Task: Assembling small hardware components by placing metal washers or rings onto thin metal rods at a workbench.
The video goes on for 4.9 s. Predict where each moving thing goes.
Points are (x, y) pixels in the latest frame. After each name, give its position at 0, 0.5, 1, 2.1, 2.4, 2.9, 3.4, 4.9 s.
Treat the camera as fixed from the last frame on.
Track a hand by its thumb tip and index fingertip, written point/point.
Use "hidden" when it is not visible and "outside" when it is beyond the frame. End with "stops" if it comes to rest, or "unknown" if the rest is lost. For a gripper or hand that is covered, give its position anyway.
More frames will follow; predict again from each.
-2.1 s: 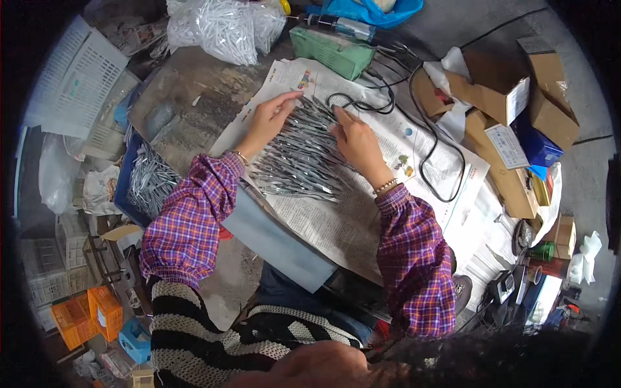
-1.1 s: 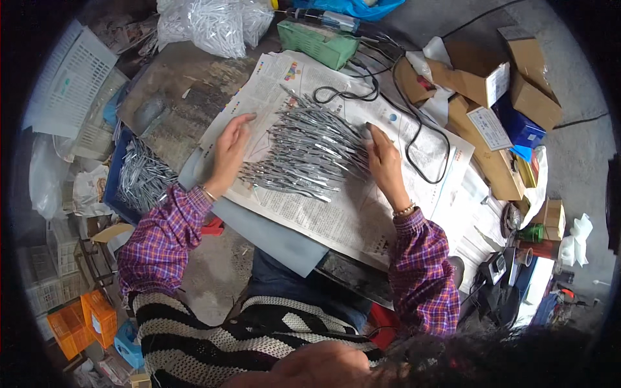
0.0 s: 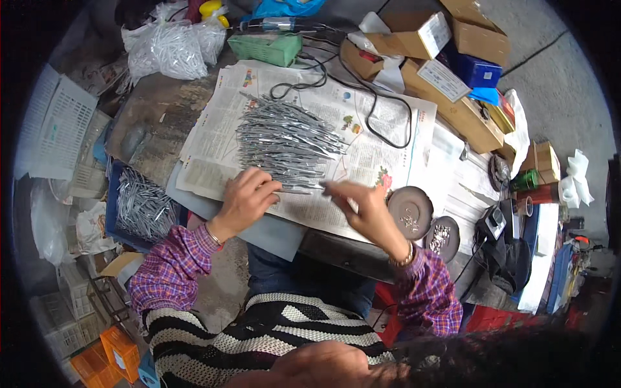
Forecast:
thin flat metal rod: (303, 190) (318, 260) (320, 288) (337, 266) (341, 289) (350, 285) (347, 282) (387, 274)
left hand: (275, 197)/(277, 186) (287, 180)/(288, 170) (281, 184)/(282, 177) (305, 229)/(306, 226) (335, 280)/(343, 274) (392, 227)/(398, 225) (407, 216)/(409, 214) (378, 279)/(386, 274)
right hand: (337, 201)/(327, 185) (328, 275)/(324, 261) (321, 298)/(313, 282) (345, 272)/(334, 261) (353, 267)/(330, 268) (352, 281)/(342, 267) (351, 284)/(344, 270) (380, 277)/(379, 267)

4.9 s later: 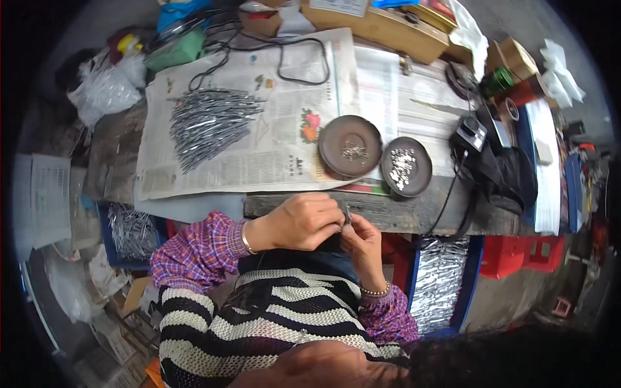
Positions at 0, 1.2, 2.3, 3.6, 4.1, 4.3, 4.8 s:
thin flat metal rod: (346, 221) (337, 211) (331, 218) (329, 220) (329, 220) (325, 218) (311, 211)
left hand: (334, 228)/(339, 221) (319, 203)/(325, 198) (323, 210)/(325, 194) (320, 212)/(319, 201) (320, 211)/(320, 199) (315, 210)/(320, 202) (310, 209)/(315, 210)
right hand: (342, 227)/(339, 216) (339, 224)/(337, 204) (335, 230)/(330, 213) (331, 230)/(324, 215) (329, 232)/(324, 216) (327, 231)/(322, 214) (391, 197)/(394, 178)

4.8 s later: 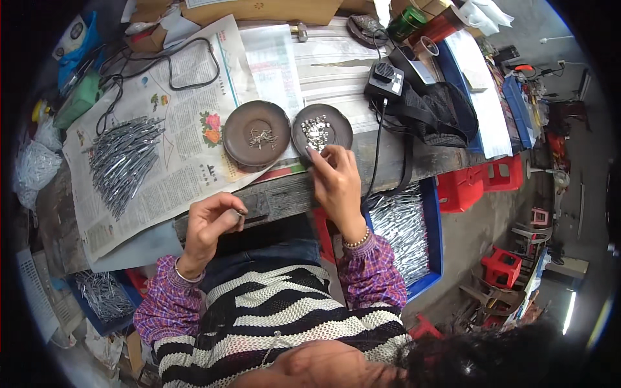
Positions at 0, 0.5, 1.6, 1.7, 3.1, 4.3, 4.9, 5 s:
thin flat metal rod: (237, 213) (241, 208) (257, 207) stops
left hand: (235, 212)/(240, 211) (242, 211)/(242, 205) (250, 214)/(254, 201) (251, 216)/(256, 202) (249, 215)/(253, 203) stops
right hand: (317, 171)/(313, 151) (314, 168)/(316, 158) (267, 205)/(273, 195) (267, 205)/(272, 195) (264, 208)/(263, 208) stops

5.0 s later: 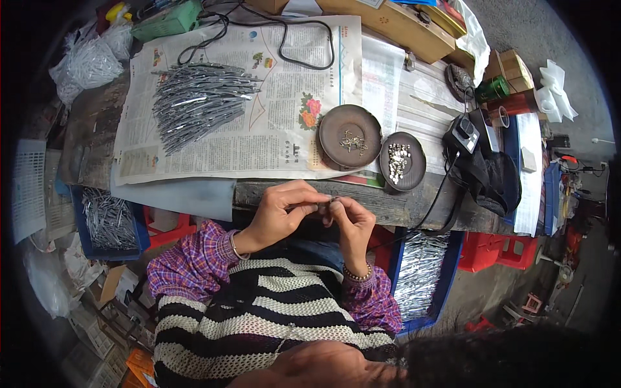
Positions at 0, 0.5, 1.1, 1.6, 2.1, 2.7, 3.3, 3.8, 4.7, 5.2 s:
thin flat metal rod: (325, 203) (325, 203) (321, 203) (324, 206) (325, 208) (324, 209) (323, 206) (320, 212) (276, 169) hidden
left hand: (312, 207)/(325, 198) (314, 207)/(325, 200) (313, 206)/(322, 198) (313, 210)/(325, 203) (312, 211)/(322, 204) (315, 214)/(323, 205) (315, 208)/(325, 201) (303, 189)/(314, 177) (223, 139)/(223, 129) (222, 137)/(223, 134)
right hand: (332, 205)/(327, 203) (337, 202)/(334, 200) (336, 202)/(338, 194) (332, 207)/(333, 208) (334, 209)/(329, 208) (333, 209)/(329, 213) (333, 209)/(328, 206) (335, 212)/(332, 208) (286, 176)/(283, 164) (283, 174)/(283, 166)

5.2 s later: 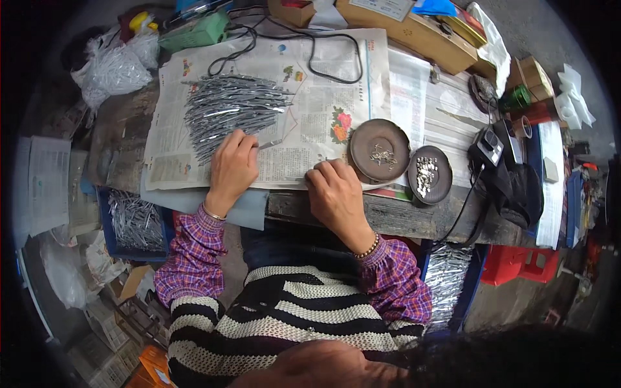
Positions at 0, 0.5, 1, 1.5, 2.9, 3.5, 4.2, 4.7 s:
thin flat metal rod: (262, 146) (323, 193) (358, 216) (346, 223) (343, 233) (339, 230) (363, 225) (379, 220)
left hand: (253, 149)/(253, 145) (302, 186)/(315, 179) (376, 192)/(390, 186) (475, 351)/(494, 332) (389, 209)/(404, 206) (359, 152)/(369, 146) (372, 152)/(374, 150) (369, 161)/(370, 160)
right hand: (313, 186)/(313, 178) (341, 190)/(328, 171) (360, 224)/(350, 207) (349, 233)/(340, 217) (344, 236)/(336, 223) (342, 239)/(334, 224) (366, 233)/(355, 222) (382, 225)/(372, 210)

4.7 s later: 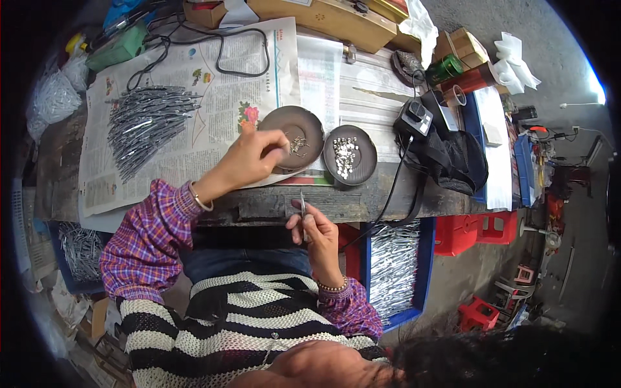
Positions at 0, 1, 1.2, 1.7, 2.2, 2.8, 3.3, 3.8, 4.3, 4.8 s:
thin flat metal rod: (304, 210) (294, 208) (294, 208) (293, 213) (291, 215) (294, 211) (292, 211) (278, 198) stops
left hand: (281, 151)/(282, 149) (287, 200)/(286, 197) (289, 197)/(289, 193) (292, 204)/(289, 201) (287, 202)/(288, 199) (289, 201)/(292, 199) (286, 206)/(289, 198) (277, 199)/(283, 195) (279, 207)/(281, 197) (279, 209)/(288, 197)
right hand: (307, 216)/(295, 202) (292, 222)/(292, 202) (295, 222)/(292, 203) (290, 227)/(281, 210) (288, 227)/(278, 212) (294, 225)/(282, 213) (294, 222)/(282, 210) (337, 205)/(338, 192) (350, 188)/(350, 178) (337, 196)/(335, 191)

